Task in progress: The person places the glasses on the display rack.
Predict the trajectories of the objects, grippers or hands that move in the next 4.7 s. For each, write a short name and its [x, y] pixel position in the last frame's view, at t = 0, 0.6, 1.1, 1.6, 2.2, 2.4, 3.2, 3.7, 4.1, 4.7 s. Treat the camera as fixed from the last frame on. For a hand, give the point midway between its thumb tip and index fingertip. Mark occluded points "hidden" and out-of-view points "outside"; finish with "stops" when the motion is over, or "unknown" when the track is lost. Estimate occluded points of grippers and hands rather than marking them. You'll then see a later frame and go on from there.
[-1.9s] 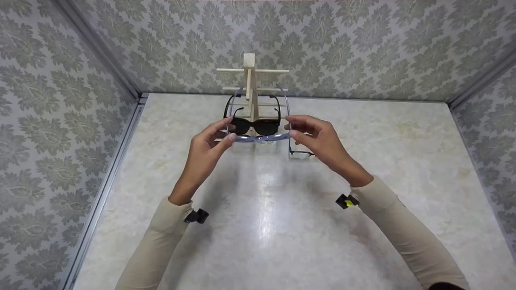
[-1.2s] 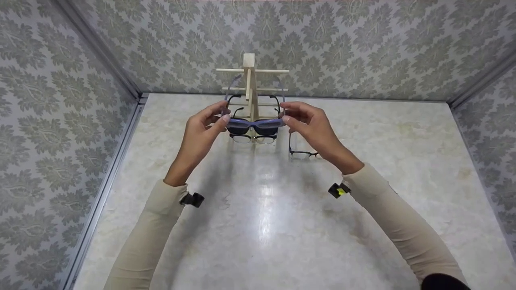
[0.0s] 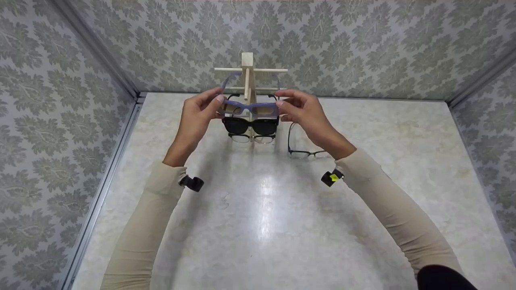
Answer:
left hand: [218, 91] [220, 92] [222, 93] [221, 94] [213, 97] [206, 103] [211, 130] [222, 142] [231, 146] [243, 149]
right hand: [271, 98] [271, 98] [272, 99] [271, 100] [283, 96] [294, 100] [317, 126] [325, 136] [332, 143] [332, 148]

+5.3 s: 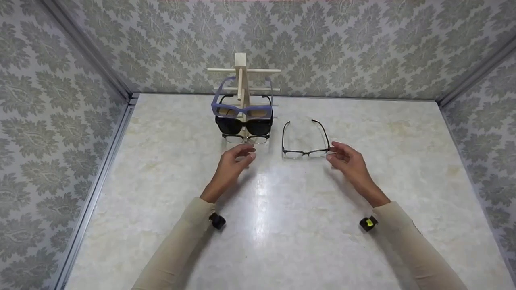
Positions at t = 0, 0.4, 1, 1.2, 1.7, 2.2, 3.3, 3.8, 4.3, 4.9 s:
thin black half-rim eyeglasses: [306, 153] [306, 153] [306, 153] [306, 153] [305, 152] [306, 152] [310, 150] [310, 148] [309, 145] [307, 140]
left hand: [250, 148] [257, 147] [270, 147] [273, 147] [278, 147] [279, 147] [283, 141] [283, 140] [281, 137] [279, 128]
right hand: [324, 148] [322, 148] [320, 145] [320, 144] [319, 143] [320, 145] [327, 144] [329, 142] [330, 138] [330, 132]

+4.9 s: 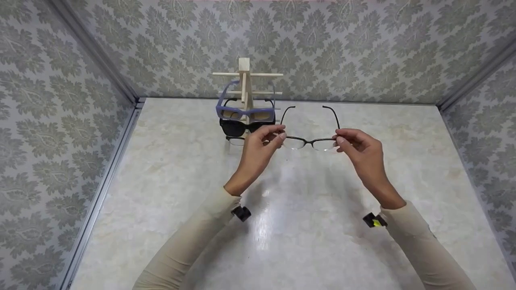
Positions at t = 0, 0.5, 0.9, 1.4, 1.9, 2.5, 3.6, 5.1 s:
thin black half-rim eyeglasses: [309, 142] [306, 135] [304, 127] [299, 119] [302, 118] [303, 113] [265, 99] [244, 96]
left hand: [281, 130] [278, 124] [275, 115] [269, 106] [270, 106] [270, 100] [230, 84] [212, 81]
right hand: [331, 134] [330, 127] [328, 120] [324, 112] [328, 110] [330, 104] [291, 91] [268, 90]

